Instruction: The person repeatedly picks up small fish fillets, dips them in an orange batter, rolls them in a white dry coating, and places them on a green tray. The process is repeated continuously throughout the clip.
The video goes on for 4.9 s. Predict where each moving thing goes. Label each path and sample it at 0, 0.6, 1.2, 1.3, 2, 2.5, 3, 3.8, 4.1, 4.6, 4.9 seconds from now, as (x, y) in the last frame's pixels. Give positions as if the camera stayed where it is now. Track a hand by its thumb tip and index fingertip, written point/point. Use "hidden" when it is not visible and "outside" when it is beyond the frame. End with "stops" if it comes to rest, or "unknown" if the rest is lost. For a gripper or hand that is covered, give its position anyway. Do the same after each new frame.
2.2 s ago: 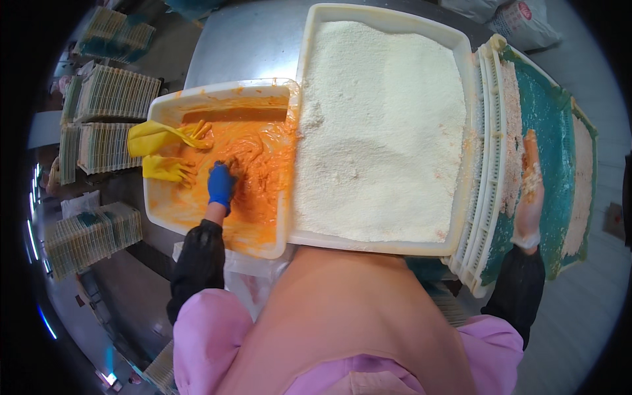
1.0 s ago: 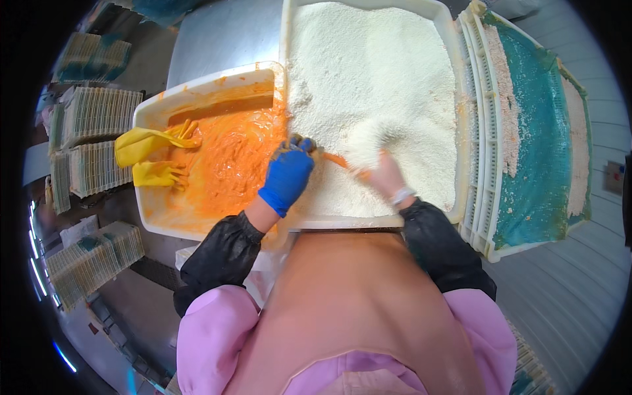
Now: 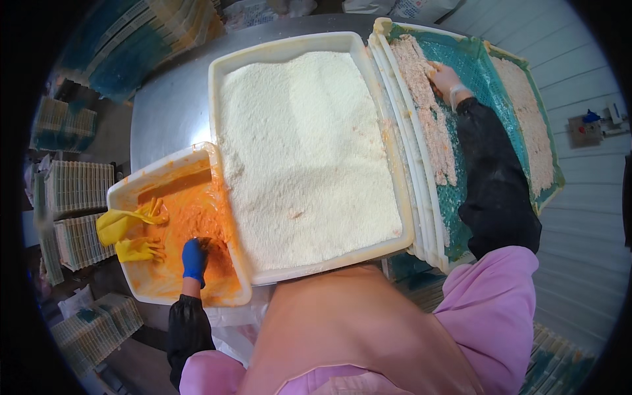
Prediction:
battered fish fillet strip: hidden hidden (208, 202) (258, 193) (276, 219) (276, 219) (289, 216) (275, 220) (313, 230) (454, 208) (448, 227)
left hand: (207, 248)/(207, 241) (204, 257)/(205, 252) (207, 202)/(210, 196) (263, 203)/(269, 193) (233, 243)/(233, 237) (209, 229)/(212, 218) (271, 218)/(278, 211) (204, 243)/(207, 233) (214, 252)/(213, 242) (207, 241)/(207, 236) (204, 248)/(202, 245)
right hand: (428, 69)/(427, 66) (418, 55)/(416, 45) (443, 154)/(432, 127) (414, 188)/(402, 154) (338, 257)/(326, 227) (337, 258)/(325, 232) (346, 260)/(330, 237) (284, 230)/(274, 214) (306, 230)/(302, 230) (457, 217)/(457, 198) (456, 227)/(456, 195)

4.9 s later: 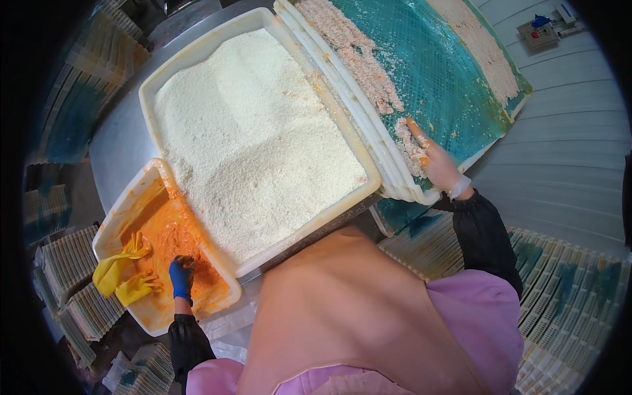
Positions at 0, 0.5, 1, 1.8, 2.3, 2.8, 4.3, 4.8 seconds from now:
small battered fish piece: hidden hidden (221, 199) (244, 197) stops
battered fish fillet strip: hidden hidden hidden hidden hidden (168, 244) (262, 151) (341, 14)
left hand: (193, 263)/(190, 260) (192, 263)/(190, 260) (220, 207)/(217, 197) (224, 266)/(221, 262) (192, 246)/(188, 232) (163, 251)/(160, 246) (171, 229)/(169, 227) (203, 273)/(201, 269)
right hand: (422, 155)/(409, 122) (404, 155)/(397, 123) (361, 174)/(344, 145) (315, 202)/(295, 191) (314, 203)/(292, 192) (314, 203)/(290, 195) (267, 154)/(268, 142) (337, 4)/(321, 6)

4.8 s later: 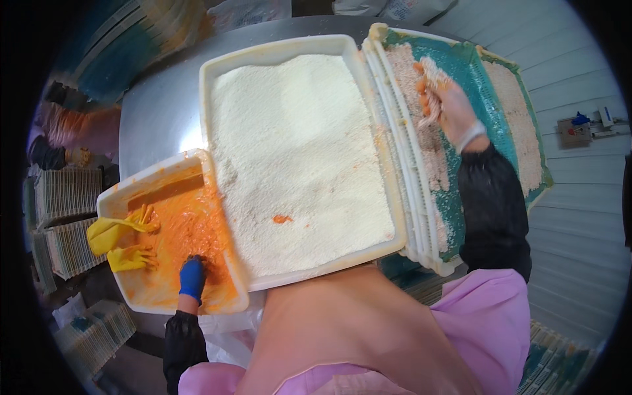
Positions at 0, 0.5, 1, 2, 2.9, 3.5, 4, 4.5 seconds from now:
battered fish fillet strip: (431, 87) (424, 72) hidden hidden hidden hidden hidden hidden
battered fish fillet strip: hidden hidden (234, 218) (271, 214) (451, 221) (445, 225) stops
battered fish fillet strip: hidden hidden hidden hidden hidden (177, 217) (297, 219) (297, 219)
left hand: (204, 267)/(203, 263) (195, 265)/(193, 260) (228, 226)/(231, 217) (199, 233)/(200, 228) (189, 244)/(188, 238) (176, 219)/(178, 211) (209, 221)/(209, 214) (197, 235)/(198, 225)
right hand: (432, 77)/(416, 70) (431, 79)/(430, 67) (415, 98)/(402, 76) (271, 229)/(261, 206) (458, 229)/(457, 208) (447, 233)/(454, 200) (361, 243)/(353, 221) (344, 235)/(334, 217)

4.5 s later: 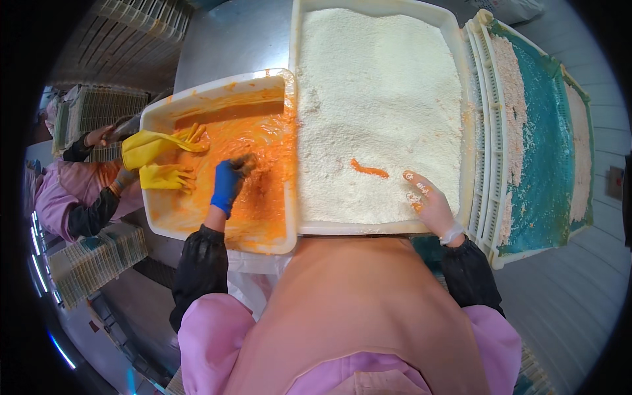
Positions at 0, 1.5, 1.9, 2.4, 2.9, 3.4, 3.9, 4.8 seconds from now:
battered fish fillet strip: (369, 170) (342, 162) (472, 190) (514, 205) (516, 197) (519, 216) (519, 216) hidden
left hand: (249, 164)/(252, 154) (287, 153)/(296, 143) (242, 192)/(242, 186) (243, 192)/(245, 187) (245, 187)/(249, 181) (240, 190)/(246, 185) (243, 185)/(244, 182) (270, 214)/(266, 208)
right hand: (412, 199)/(407, 177) (337, 171)/(341, 157) (465, 187)/(463, 185) (516, 224)/(525, 208) (513, 201)/(521, 178) (506, 224)/(519, 193) (511, 229)/(524, 201) (446, 223)/(445, 199)

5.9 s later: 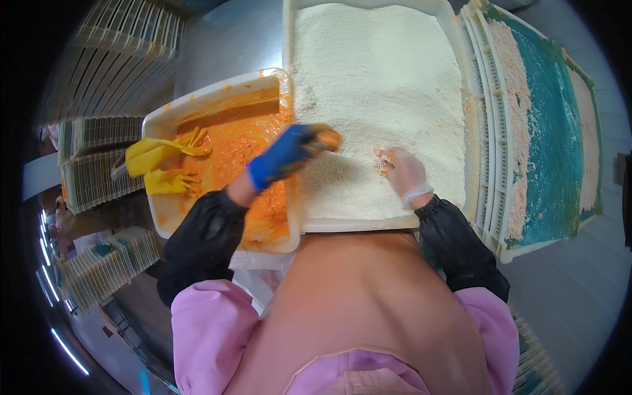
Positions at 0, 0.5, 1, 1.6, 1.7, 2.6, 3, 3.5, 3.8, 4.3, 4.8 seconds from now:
battered fish fillet strip: (331, 140) (356, 148) (360, 153) (353, 158) (341, 161) (529, 201) (525, 199) (524, 189) (522, 195) (522, 195) hidden
left hand: (330, 149)/(339, 138) (337, 149)/(343, 144) (336, 151)/(341, 144) (297, 132)/(300, 124) (298, 131)/(301, 121) (249, 193)/(249, 183) (252, 185)/(254, 179) (252, 184)/(254, 178) (252, 186)/(253, 180) (248, 183)/(252, 177) (246, 183)/(252, 176)
right hand: (385, 167)/(384, 152) (371, 158)/(367, 145) (374, 159)/(372, 150) (357, 166)/(348, 138) (342, 171)/(337, 148) (534, 211)/(537, 196) (523, 214)/(533, 182) (523, 194)/(531, 176) (524, 209)/(532, 192) (527, 219)/(531, 202) (550, 204)/(539, 182)

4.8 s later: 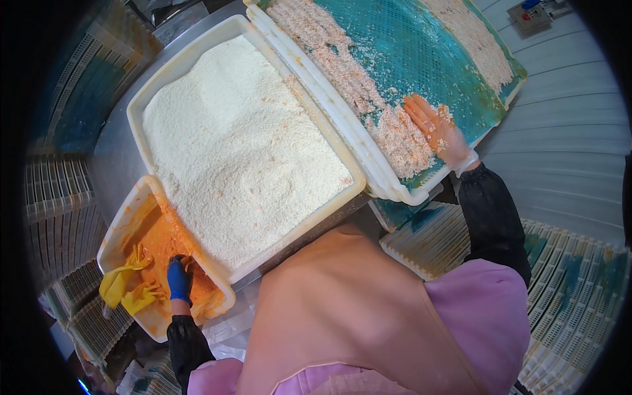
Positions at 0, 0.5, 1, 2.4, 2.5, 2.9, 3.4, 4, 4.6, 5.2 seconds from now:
battered fish fillet strip: hidden hidden hidden hidden hidden hidden (185, 224) (241, 218) stops
left hand: (189, 268)/(189, 260) (191, 265)/(190, 260) (191, 270)/(191, 265) (187, 272)/(184, 267) (186, 269)/(182, 264) (186, 273)/(182, 273) (192, 232)/(190, 224) (190, 257)/(186, 251) (162, 267)/(160, 260) (162, 252)/(162, 248)
right hand: (438, 110)/(415, 99) (425, 148)/(410, 113) (429, 143)/(425, 131) (411, 125)/(398, 110) (422, 124)/(412, 107) (422, 128)/(417, 111) (323, 188)/(309, 173) (295, 201)/(284, 192) (296, 205)/(283, 196) (297, 214)/(283, 207)

